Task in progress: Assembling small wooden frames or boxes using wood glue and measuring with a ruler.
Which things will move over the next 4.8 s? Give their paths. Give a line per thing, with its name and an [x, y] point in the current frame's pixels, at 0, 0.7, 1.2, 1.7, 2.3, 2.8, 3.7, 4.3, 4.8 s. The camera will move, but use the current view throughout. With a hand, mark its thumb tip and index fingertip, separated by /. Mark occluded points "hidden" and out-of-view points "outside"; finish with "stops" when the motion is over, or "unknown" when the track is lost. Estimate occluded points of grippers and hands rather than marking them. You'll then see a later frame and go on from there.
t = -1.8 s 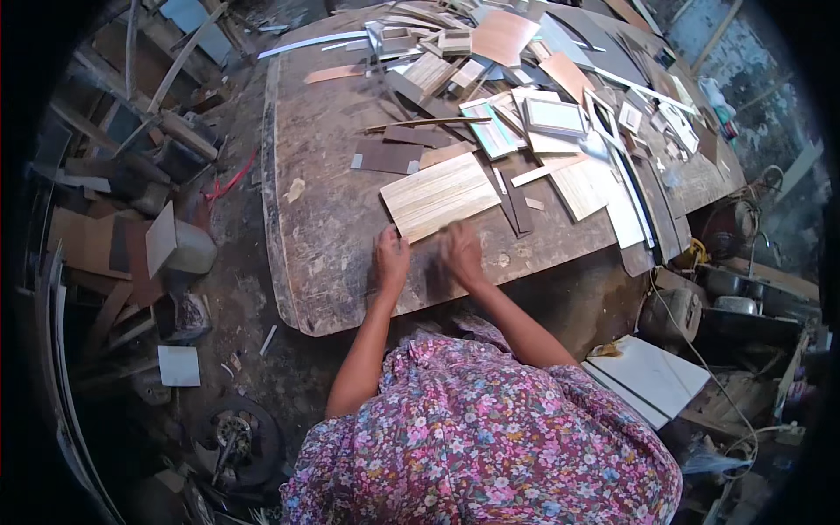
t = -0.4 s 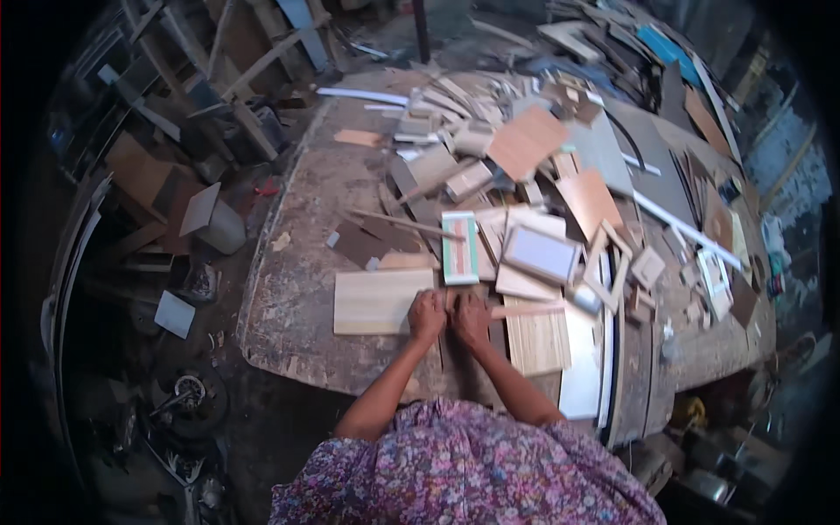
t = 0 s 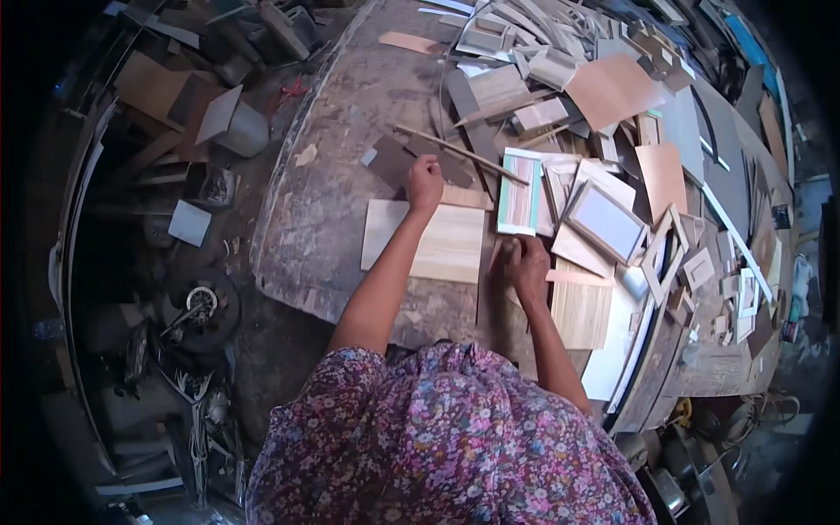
long dark flexible strip: [438, 105] [451, 36] [482, 108] [476, 168] [464, 147] [429, 183] [426, 170] [437, 191] [430, 197]
left hand: [436, 162]/[434, 161] [432, 109]/[438, 115] [423, 177]/[435, 185] [380, 287]/[388, 295] [431, 213]/[414, 188] [361, 256]/[360, 242] [365, 225]/[354, 210] [384, 260]/[381, 263] [369, 281]/[360, 264]
right hand: [515, 240]/[518, 236] [465, 166]/[466, 164] [471, 161]/[467, 166] [447, 210]/[431, 185] [353, 277]/[348, 251] [422, 206]/[443, 204] [358, 240]/[363, 253] [441, 209]/[433, 212] [370, 275]/[373, 284]

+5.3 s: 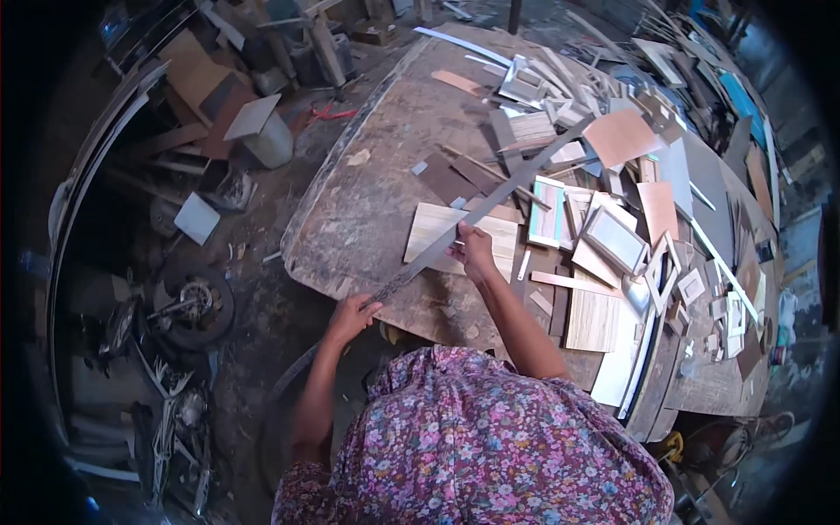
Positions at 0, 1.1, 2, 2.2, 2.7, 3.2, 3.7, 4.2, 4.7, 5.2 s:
long dark flexible strip: [440, 245] [434, 243] [400, 241] [404, 230] [416, 218] stops
left hand: [381, 306]/[376, 303] [385, 291]/[381, 287] [310, 260]/[304, 253] [316, 234]/[309, 229] [436, 232]/[443, 211] [426, 223]/[431, 213] [422, 220]/[426, 210] stops
right hand: [461, 221]/[454, 229] [429, 239]/[421, 247] [483, 226]/[477, 231] [491, 228]/[486, 232] [495, 229]/[489, 234] [513, 236]/[515, 249] [510, 232]/[522, 238] [511, 234]/[521, 238] [510, 233]/[522, 234] [513, 230]/[518, 231]

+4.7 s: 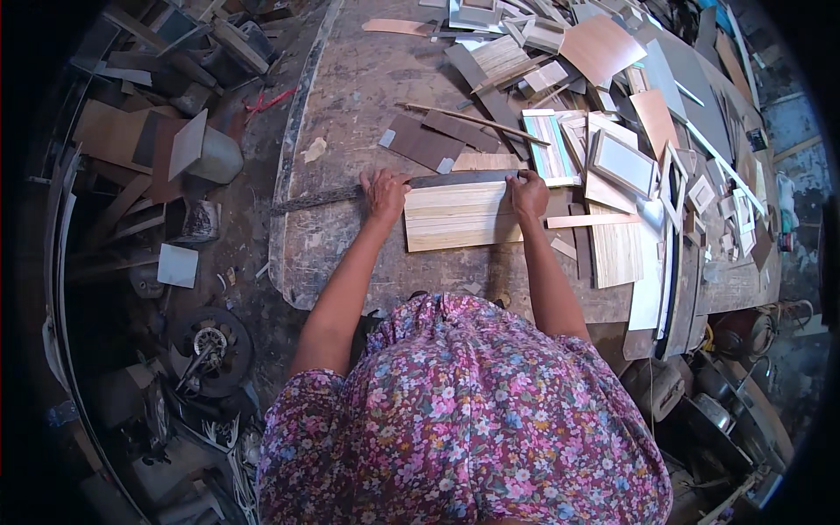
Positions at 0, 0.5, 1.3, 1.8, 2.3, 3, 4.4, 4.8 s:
left hand: [406, 188]/[406, 179] [406, 189]/[402, 179] [401, 173]/[397, 177] [404, 187]/[400, 177] [404, 186]/[399, 176] [405, 186]/[403, 178] [403, 184]/[400, 175] [396, 184]/[383, 163]

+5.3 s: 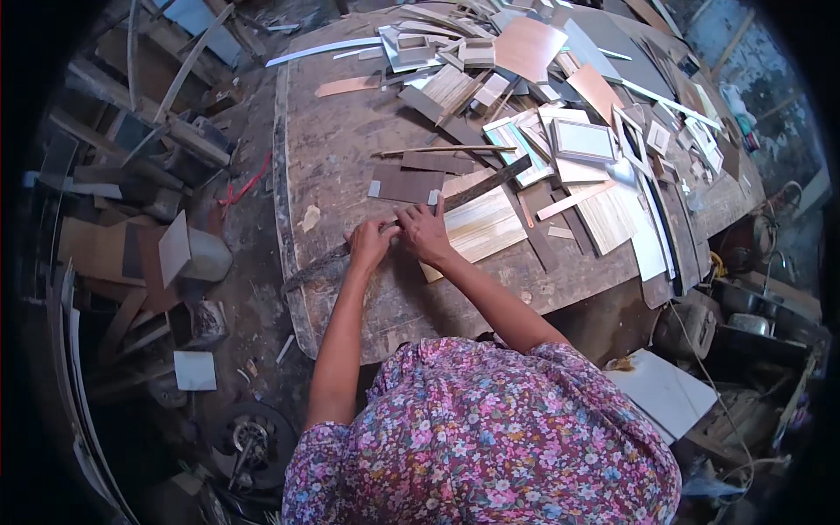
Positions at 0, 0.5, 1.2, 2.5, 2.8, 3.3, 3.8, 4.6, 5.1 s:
long dark flexible strip: [409, 220] [412, 168] [468, 32] [452, 164] hidden hidden hidden hidden hidden
long thin green strip: hidden hidden hidden hidden hidden hidden hidden [512, 99] [528, 69]
left hand: [403, 235]/[385, 221] [313, 199]/[305, 177] [371, 85]/[364, 77] [505, 128]/[505, 123] [497, 123]/[493, 118] [497, 130]/[493, 124] [514, 126]/[513, 119] [515, 101]/[515, 103] [517, 60]/[519, 60]
right hand: [403, 230]/[399, 210] [435, 180]/[437, 176] [486, 95]/[472, 102] [522, 123]/[523, 121] [511, 102]/[514, 106] [517, 116]/[524, 116] [522, 115]/[527, 116] [524, 107]/[527, 107] [534, 68]/[532, 63]

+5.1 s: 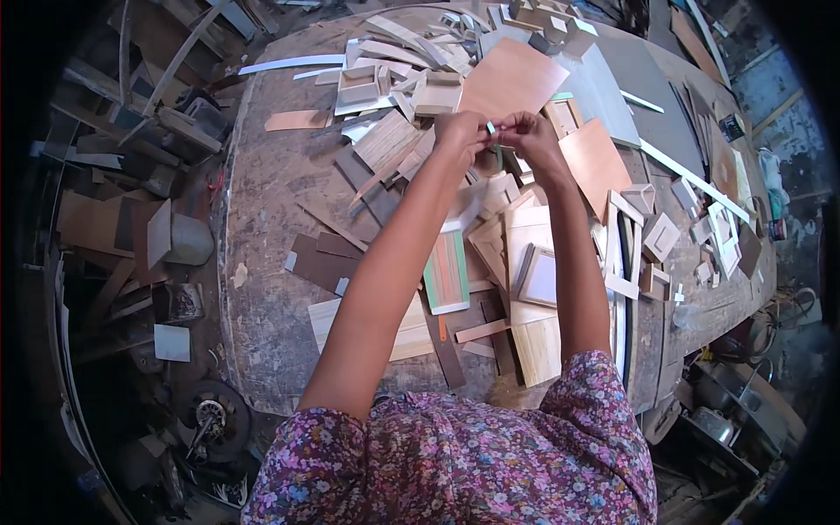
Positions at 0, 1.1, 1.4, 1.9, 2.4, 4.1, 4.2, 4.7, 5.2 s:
long thin green strip: [493, 135] [491, 329] [482, 367] [440, 363] [475, 259] [455, 285] [456, 287] [455, 315] [464, 317]
light wood-grain rectangular panel: [370, 329] [370, 329] [370, 329] [370, 329] [370, 329] [375, 323] [379, 322] [362, 349] [362, 347]
thin brown wooden stick: [341, 232] [341, 232] [341, 232] [341, 232] [341, 232] [354, 240] [357, 237] [358, 253] [352, 246]
left hand: [483, 118]/[487, 118] [493, 295]/[493, 295] [483, 380]/[488, 384] [416, 330]/[422, 328] [365, 314]/[364, 305] [356, 315]/[338, 287] [358, 314]/[341, 284] [336, 332]/[327, 308] [318, 314]/[319, 307]
right hand: [498, 136]/[499, 128] [490, 366]/[504, 355] [486, 338]/[484, 334] [449, 389]/[440, 378] [493, 280]/[479, 274] [422, 298]/[411, 269] [426, 293]/[412, 265] [406, 316]/[402, 302] [446, 316]/[449, 310]

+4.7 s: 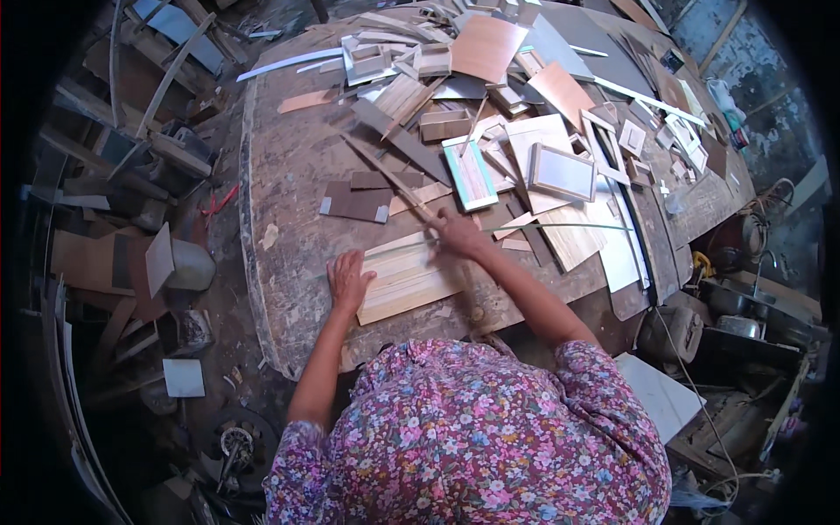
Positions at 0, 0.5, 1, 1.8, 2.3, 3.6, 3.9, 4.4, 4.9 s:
long thin green strip: [483, 231] [492, 225] [487, 213] stops
left hand: [372, 277]/[361, 253] [352, 260]/[352, 254] [345, 259]/[342, 255] [346, 255]/[344, 254] [348, 253]/[344, 254] [350, 253]/[348, 253] [347, 251]/[346, 251] [406, 262]/[402, 240] [403, 260]/[400, 241]
right hand: [439, 241]/[433, 228] [476, 231]/[476, 227] [470, 220]/[471, 216] [476, 210]/[481, 208] [462, 222]/[458, 218] [452, 229]/[444, 224] [442, 244]/[431, 236] [446, 241]/[433, 227] [475, 223]/[469, 217]

